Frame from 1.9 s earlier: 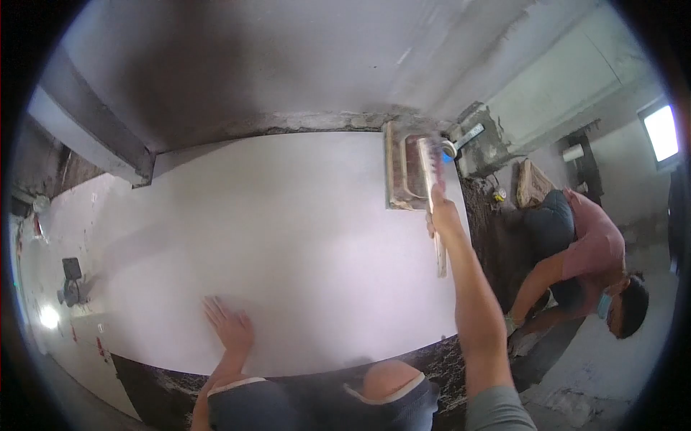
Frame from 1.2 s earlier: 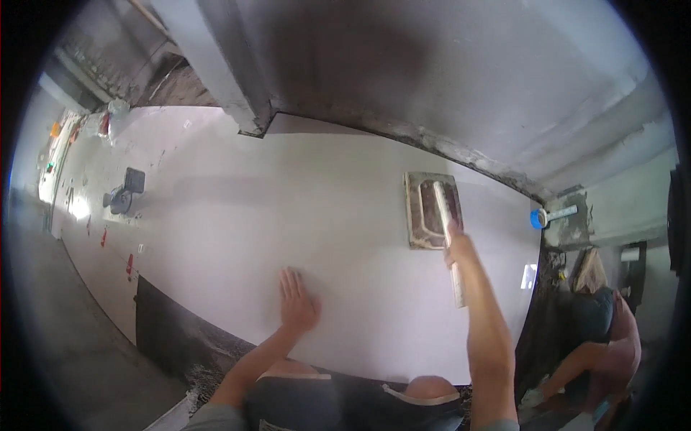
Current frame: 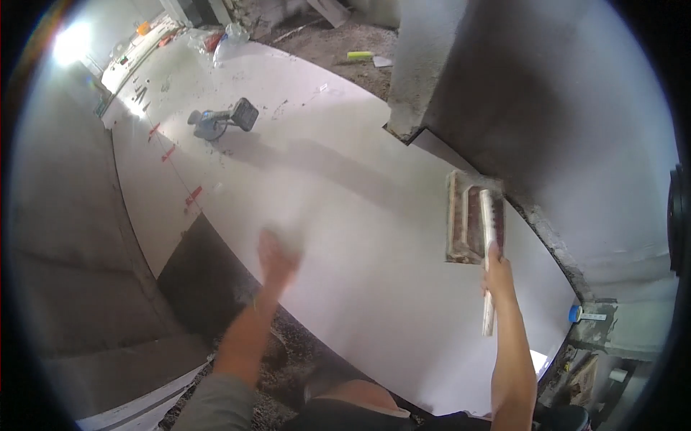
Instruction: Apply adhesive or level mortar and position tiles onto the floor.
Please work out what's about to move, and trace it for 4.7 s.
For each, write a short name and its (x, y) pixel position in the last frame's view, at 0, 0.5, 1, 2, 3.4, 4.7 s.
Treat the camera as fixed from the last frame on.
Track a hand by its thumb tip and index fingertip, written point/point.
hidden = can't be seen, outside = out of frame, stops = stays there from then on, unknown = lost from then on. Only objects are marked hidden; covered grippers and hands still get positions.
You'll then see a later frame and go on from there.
rubber tile beater with white handle: (476, 220) (437, 203) (392, 199) (339, 106) (307, 154) (327, 137)
left hand: (297, 252)/(271, 231) (290, 239)/(263, 220) (283, 185)/(258, 173) (276, 182)/(250, 171) (283, 175)/(261, 165) (277, 183)/(254, 171)
right hand: (494, 241)/(486, 269) (450, 235)/(445, 264) (411, 207)/(411, 236) (360, 114)/(360, 140) (320, 162)/(333, 183) (342, 140)/(347, 167)

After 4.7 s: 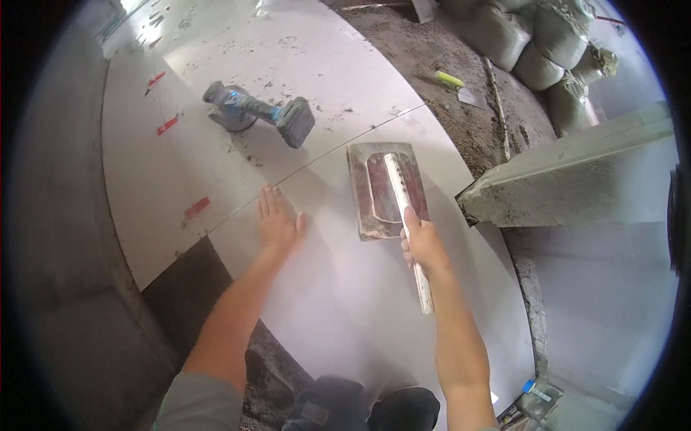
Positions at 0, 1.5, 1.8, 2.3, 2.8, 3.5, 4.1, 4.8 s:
rubber tile beater with white handle: (389, 193) (332, 293) (370, 318) (347, 325) (367, 350) (365, 344) (366, 302) (299, 271)
left hand: (300, 214)/(273, 189) (257, 264)/(222, 227) (261, 253)/(225, 213) (268, 265)/(247, 244) unknown
right hand: (409, 209)/(402, 242) (358, 319)/(366, 339) (381, 374)/(384, 372) (377, 351)/(381, 365) (391, 385)/(395, 393) (383, 382)/(392, 377) (395, 356)/(391, 366) (317, 285)/(340, 308)

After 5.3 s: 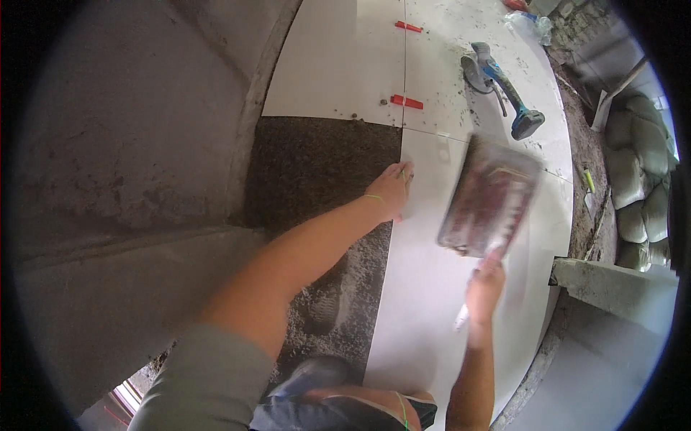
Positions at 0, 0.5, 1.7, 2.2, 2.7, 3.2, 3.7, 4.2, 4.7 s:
rubber tile beater with white handle: (491, 200) (468, 212) (490, 359) (460, 352) (451, 424) (447, 416) (382, 319) (417, 348) (424, 314)
left hand: (396, 217)/(408, 172) (399, 217)/(413, 172) (419, 160)/(409, 131) (423, 157)/(412, 127) (437, 158)/(428, 127) stops
right hand: (494, 251)/(478, 268) (480, 244)/(469, 265) (479, 396)/(454, 398) (445, 378)/(419, 380) outside outside (372, 362)/(372, 369) (402, 384)/(401, 387) (420, 356)/(417, 365)

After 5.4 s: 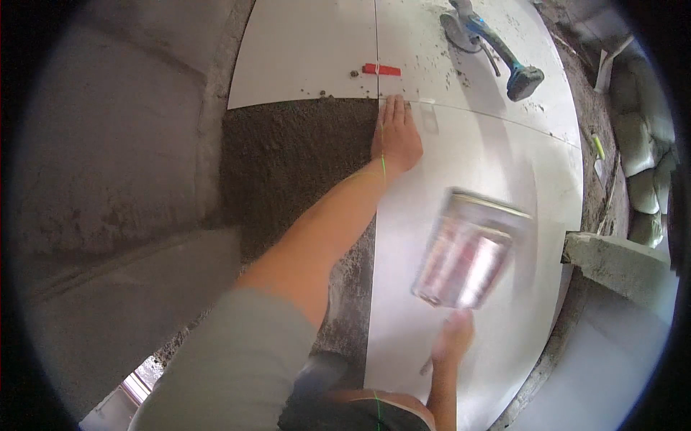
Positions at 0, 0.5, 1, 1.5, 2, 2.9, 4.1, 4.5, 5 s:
rubber tile beater with white handle: (471, 252) (466, 214) (461, 185) (458, 178) (474, 185) (479, 227) (424, 301) (448, 329) (470, 350)
left hand: (412, 129)/(403, 101) (419, 130)/(411, 102) (414, 128)/(405, 100) (407, 137)/(400, 110) (403, 131)/(398, 105) (402, 126)/(395, 100) (415, 122)/(406, 99) (417, 233)/(415, 201) (407, 230)/(401, 194)
right hand: (455, 312)/(453, 319) (481, 258)/(468, 275) (483, 213)/(472, 241) (486, 204)/(474, 238) (498, 222)/(481, 258) (494, 282)/(472, 305) (415, 341)/(416, 341) (441, 367)/(426, 374) (458, 377)/(435, 384)

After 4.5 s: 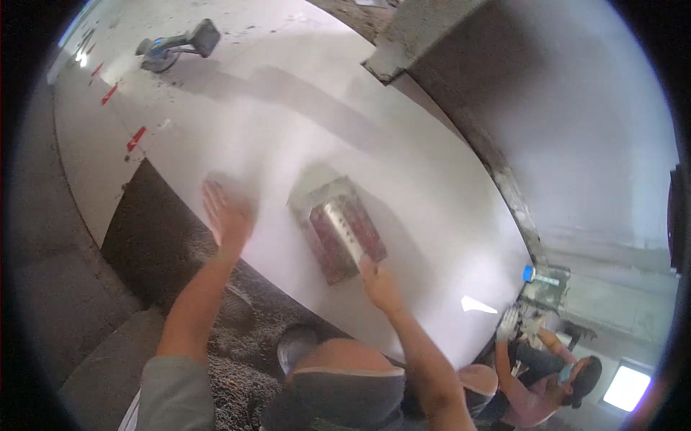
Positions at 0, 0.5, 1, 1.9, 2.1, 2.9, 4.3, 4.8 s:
rubber tile beater with white handle: (338, 230) (384, 225) (416, 227) (388, 208) (403, 186) (349, 163) (304, 38) (296, 77)
left hand: (243, 198)/(215, 182) (232, 203)/(205, 189) (223, 198)/(196, 186) (234, 198)/(207, 184) (236, 199)/(206, 186) unknown
right hand: (366, 261)/(373, 277) (402, 254)/(396, 277) (432, 260)/(418, 284) (397, 232)/(392, 255) (425, 206)/(417, 234) (362, 186)/(364, 216) (329, 59)/(327, 85) (318, 42)/(323, 50)

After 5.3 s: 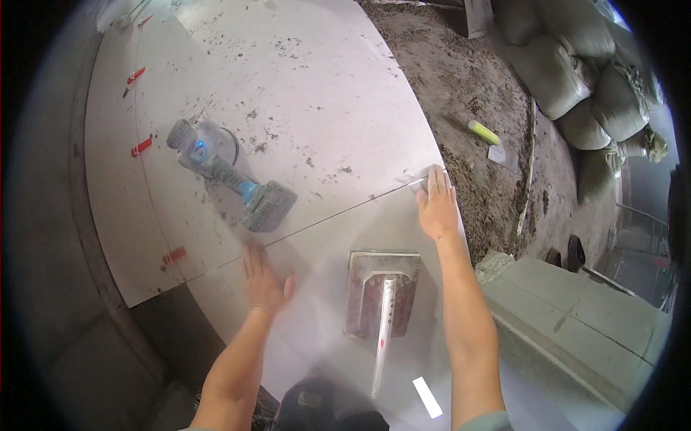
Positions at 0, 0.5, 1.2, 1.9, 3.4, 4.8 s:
rubber tile beater with white handle: (382, 296) (385, 295) (377, 266) (381, 262) (390, 361) (383, 412)
left hand: (290, 276)/(259, 247) (293, 269)/(262, 240) (330, 331)/(318, 310) (375, 351)/(369, 338) (364, 405)/(361, 403) outside
right hand: (420, 191)/(434, 168) (389, 346)/(402, 339) outside outside outside outside

